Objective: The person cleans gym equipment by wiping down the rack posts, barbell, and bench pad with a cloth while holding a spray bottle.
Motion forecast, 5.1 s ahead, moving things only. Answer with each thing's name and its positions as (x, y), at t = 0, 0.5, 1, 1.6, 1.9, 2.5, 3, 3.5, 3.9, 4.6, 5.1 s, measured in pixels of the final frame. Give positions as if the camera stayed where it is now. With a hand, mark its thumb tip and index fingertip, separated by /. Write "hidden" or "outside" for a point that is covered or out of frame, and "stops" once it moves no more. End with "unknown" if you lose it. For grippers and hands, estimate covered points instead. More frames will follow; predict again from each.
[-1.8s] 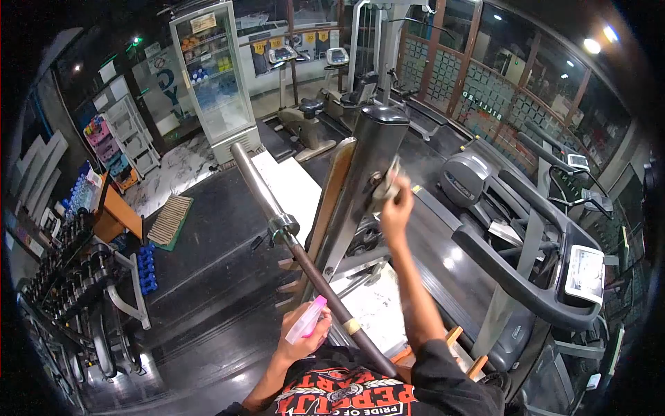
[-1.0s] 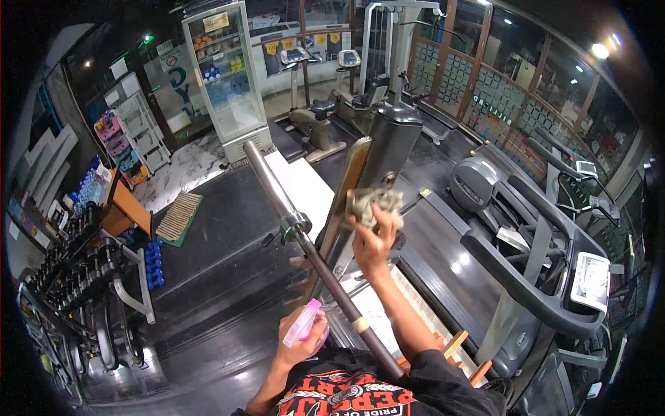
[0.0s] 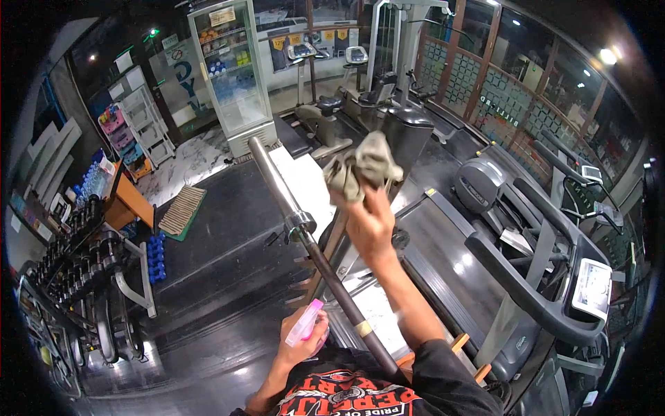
pink-topped spray bottle: (306, 326) (301, 326) (303, 329) (307, 334) (311, 336) (316, 325) (301, 328) (306, 328) (311, 333) (298, 336) (291, 342)
olive-gray cleaning cloth: (362, 170) (351, 244) (406, 133) (352, 263) (404, 154) (418, 203) (430, 152) (363, 261) (441, 137) (361, 257) (428, 156)
left hand: (325, 322)/(323, 315) (321, 323)/(320, 316) (322, 327)/(321, 321) (327, 334)/(326, 328) (330, 332)/(329, 326) (336, 323)/(335, 318) (320, 326)/(318, 321) (328, 325)/(326, 319) (332, 331)/(330, 325) (316, 335)/(316, 330) (311, 343)/(309, 335)
right hand: (353, 202)/(341, 192) (374, 256)/(364, 240) (390, 160)/(401, 134) (364, 276)/(354, 267) (408, 189)/(402, 157) (422, 215)/(431, 194) (420, 172)/(427, 143) (365, 269)/(363, 255) (440, 150)/(448, 127) (364, 258)/(363, 245) (424, 159)/(432, 141)

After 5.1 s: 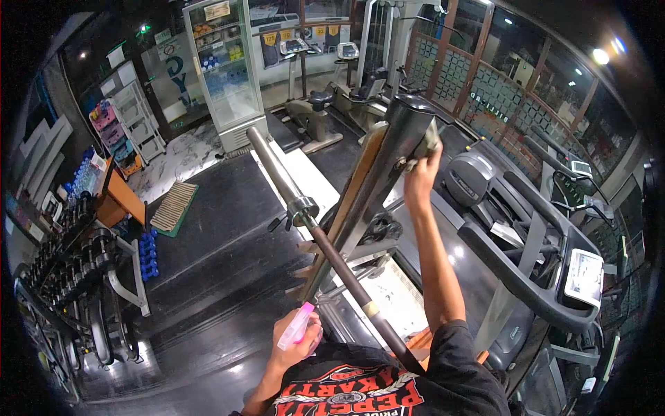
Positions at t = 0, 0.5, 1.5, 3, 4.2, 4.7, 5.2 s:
pink-topped spray bottle: (297, 328) (300, 330) (252, 350) (271, 325) (280, 316) (269, 318) (275, 319)
olive-gray cleaning cloth: (426, 144) (360, 242) (396, 211) (374, 307) (326, 271) (345, 269) (330, 271)
left hand: (318, 327)/(315, 319) (322, 333)/(318, 322) (267, 356)/(268, 350) (281, 331)/(280, 326) (294, 317)/(293, 313) (282, 319)/(281, 315) (288, 321)/(287, 316)
right hand: (423, 147)/(429, 129) (364, 240)/(361, 228) (416, 204)/(409, 188) (370, 320)/(384, 309) (318, 285)/(322, 267) (340, 270)/(352, 264) (326, 278)/(338, 264)

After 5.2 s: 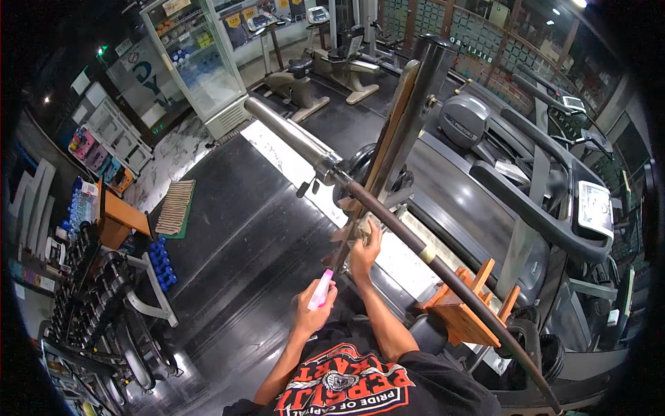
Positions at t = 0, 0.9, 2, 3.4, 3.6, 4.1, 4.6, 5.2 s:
pink-topped spray bottle: (321, 291) (332, 302) (326, 302) (319, 302) (317, 304) (322, 305) (316, 309) (320, 311)
olive-gray cleaning cloth: (363, 229) (347, 219) (345, 241) (354, 227) (351, 224) (342, 252) (356, 227) (344, 250)
left hand: (335, 289)/(333, 284) (346, 300)/(345, 297) (340, 299)/(338, 294) (333, 302)/(332, 295) (332, 302)/(329, 296) (338, 303)/(336, 298) (331, 306)/(328, 302) (335, 310)/(333, 304)
right hand: (360, 237)/(370, 219) (338, 229)/(346, 211) (342, 246)/(349, 234) (361, 233)/(367, 218) (346, 234)/(357, 219) (335, 258)/(339, 252) (352, 225)/(360, 221) (347, 235)/(347, 235)

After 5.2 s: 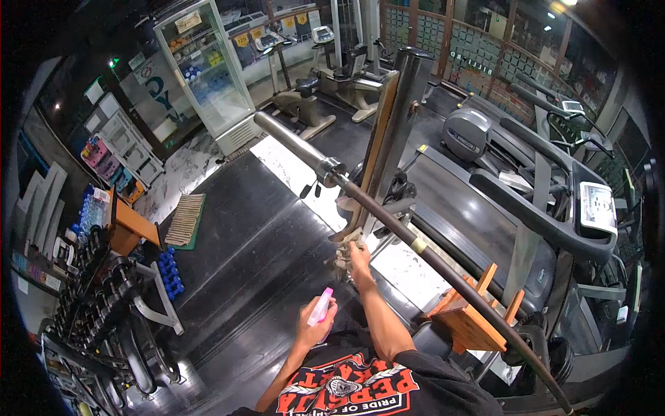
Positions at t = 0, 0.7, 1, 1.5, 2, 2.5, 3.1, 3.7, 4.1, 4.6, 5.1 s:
pink-topped spray bottle: (321, 308) (315, 310) (318, 309) (316, 308) (314, 307) (318, 303) (316, 296) (309, 315) (325, 333) (348, 361) (366, 400)
olive-gray cleaning cloth: (346, 255) (344, 244) (346, 249) (358, 224) (366, 227) (358, 234) (357, 238) (353, 274) (376, 354) (401, 380) (403, 381)
left hand: (336, 307)/(333, 302) (329, 306)/(327, 302) (332, 309)/(331, 303) (332, 307)/(329, 301) (329, 304)/(327, 299) (333, 302)/(332, 297) (331, 299)/(331, 292) (323, 324)/(326, 316) (334, 352)/(346, 333) (360, 377)/(370, 362) outside/(393, 397)
right hand: (349, 240)/(349, 240) (343, 242)/(350, 238) (346, 248)/(352, 242) (359, 227)/(369, 216) (366, 230)/(373, 223) (354, 239)/(359, 230) (354, 244)/(358, 237) (356, 271)/(365, 266) (382, 351)/(388, 346) (408, 382)/(415, 375) (413, 385)/(405, 374)

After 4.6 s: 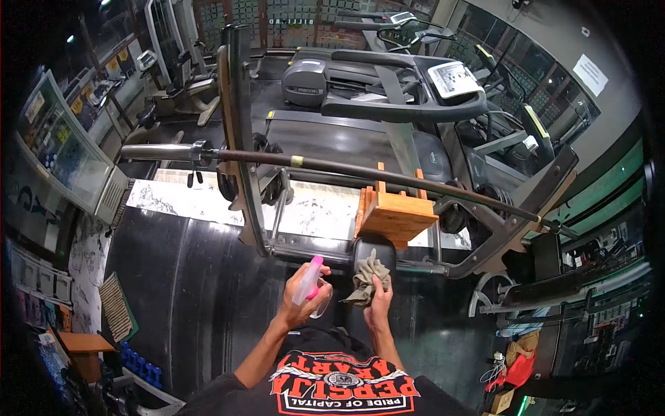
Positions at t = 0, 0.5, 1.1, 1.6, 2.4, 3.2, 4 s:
pink-topped spray bottle: (310, 283) (350, 301) (321, 280) (348, 250) (409, 212) (360, 232) (369, 221)
olive-gray cleaning cloth: (368, 279) (368, 275) (386, 291) (429, 274) (468, 212) (446, 190) (433, 183)
left hand: (329, 288)/(326, 270) (379, 320)/(368, 283) (339, 282)/(338, 275) (364, 252)/(362, 242) (419, 213)/(415, 208) (374, 225)/(371, 221) (381, 219)/(380, 215)
right hand: (374, 276)/(375, 268) (378, 272)/(364, 269) (399, 289)/(395, 280) (441, 275)/(439, 268) (476, 217)/(476, 209) (452, 204)/(444, 189) (444, 204)/(433, 189)

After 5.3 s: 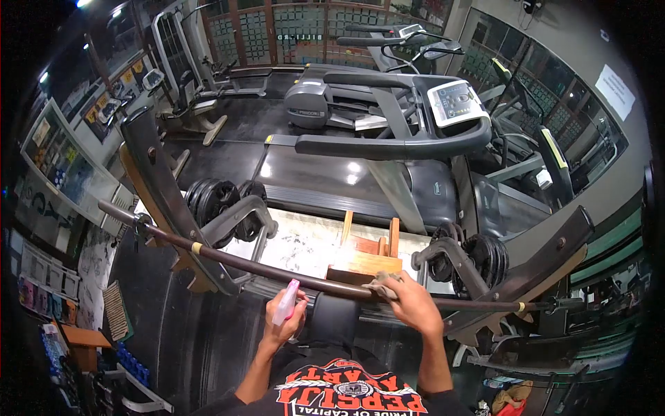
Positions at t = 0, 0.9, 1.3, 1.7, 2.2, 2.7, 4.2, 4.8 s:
pink-topped spray bottle: (287, 304) (280, 312) (263, 314) (259, 309) (248, 307) (226, 318) (288, 335) (336, 359)
olive-gray cleaning cloth: (384, 287) (412, 290) (305, 273) (325, 290) (448, 312) (377, 292) (434, 309) (460, 300)
left hand: (303, 301)/(302, 296) (299, 308)/(297, 301) (280, 307)/(278, 299) (276, 302)/(275, 296) (266, 302)/(265, 296) (242, 316)/(241, 310) (304, 341)/(304, 334) (354, 354)/(352, 347)
right hand: (394, 301)/(381, 283) (425, 312)/(410, 292) (305, 296)/(291, 282) (331, 315)/(332, 308) (443, 320)/(457, 320) (390, 304)/(384, 293) (408, 324)/(418, 315) (466, 320)/(460, 302)

